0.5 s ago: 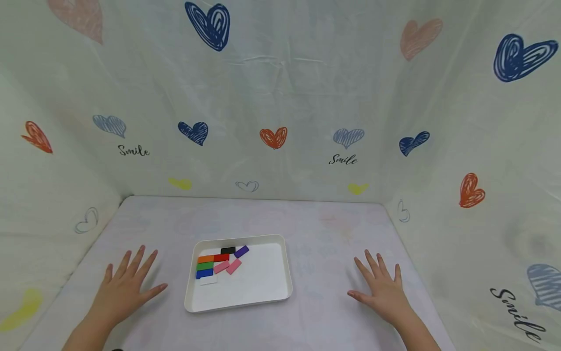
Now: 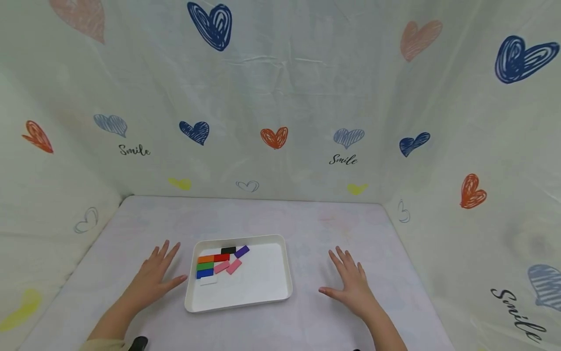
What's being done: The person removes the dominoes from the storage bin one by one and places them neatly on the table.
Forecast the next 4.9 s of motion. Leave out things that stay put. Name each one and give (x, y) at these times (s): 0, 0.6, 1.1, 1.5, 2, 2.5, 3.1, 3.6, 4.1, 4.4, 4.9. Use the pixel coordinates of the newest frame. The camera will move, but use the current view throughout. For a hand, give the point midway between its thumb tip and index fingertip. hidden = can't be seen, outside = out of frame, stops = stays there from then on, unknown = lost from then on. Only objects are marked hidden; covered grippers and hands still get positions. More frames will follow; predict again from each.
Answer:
left hand: (178, 263) (193, 269) stops
right hand: (323, 272) (281, 264) (249, 268) (235, 270) (229, 270) (227, 272) (227, 274) stops

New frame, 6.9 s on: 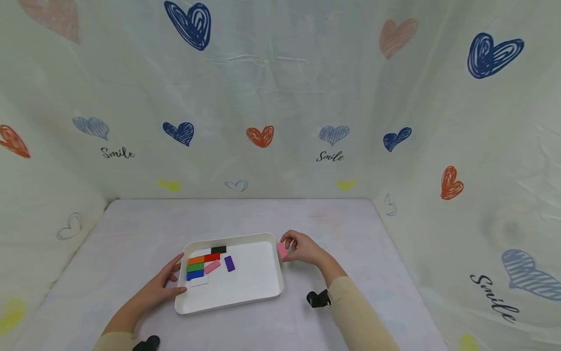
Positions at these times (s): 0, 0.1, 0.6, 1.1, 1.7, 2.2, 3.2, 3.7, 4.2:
pink domino: (282, 251) (287, 250) (295, 251) (294, 252) stops
right hand: (279, 254) (283, 253) (292, 255) (291, 256) (291, 258) (290, 257) (245, 260) (229, 270) (225, 268)

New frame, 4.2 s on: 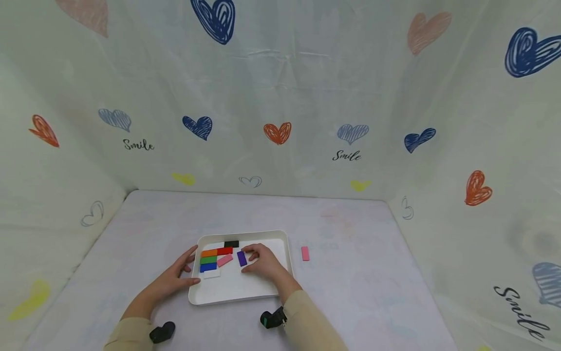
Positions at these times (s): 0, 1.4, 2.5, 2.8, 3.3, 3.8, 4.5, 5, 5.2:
purple domino: (242, 258) (244, 260) (255, 257) (274, 245) (299, 240) (312, 246) (314, 252) stops
left hand: (195, 267) (197, 282) stops
right hand: (237, 263) (237, 265) (249, 261) (266, 249) (294, 242) (308, 248) (310, 255) stops

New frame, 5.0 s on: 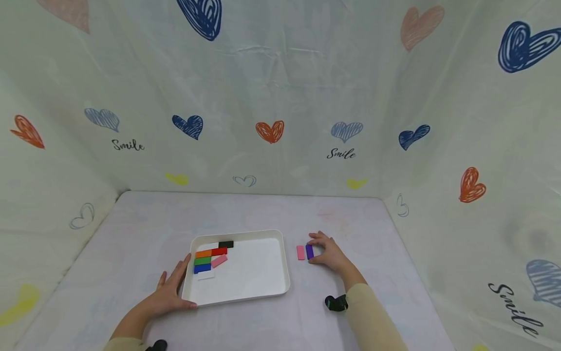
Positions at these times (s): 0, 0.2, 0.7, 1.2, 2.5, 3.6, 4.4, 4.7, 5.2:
right hand: (305, 256) (306, 256) (305, 256) (296, 244) (213, 274) (199, 284) (194, 287) stops

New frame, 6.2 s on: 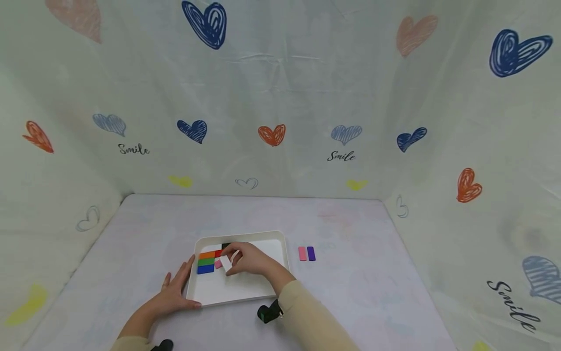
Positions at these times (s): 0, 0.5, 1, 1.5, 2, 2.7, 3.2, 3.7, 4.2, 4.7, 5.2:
white domino: (226, 263) (248, 254) (273, 250) (297, 250) (318, 246) (320, 248) stops
right hand: (219, 268) (242, 257) (267, 255) (293, 254) (314, 250) stops

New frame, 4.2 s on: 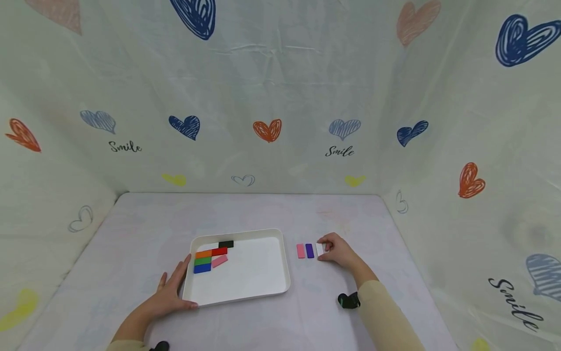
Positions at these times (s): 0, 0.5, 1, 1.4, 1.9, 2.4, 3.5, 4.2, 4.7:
right hand: (316, 253) (315, 253) (315, 251) (306, 238) (276, 244) (241, 256) (204, 276) stops

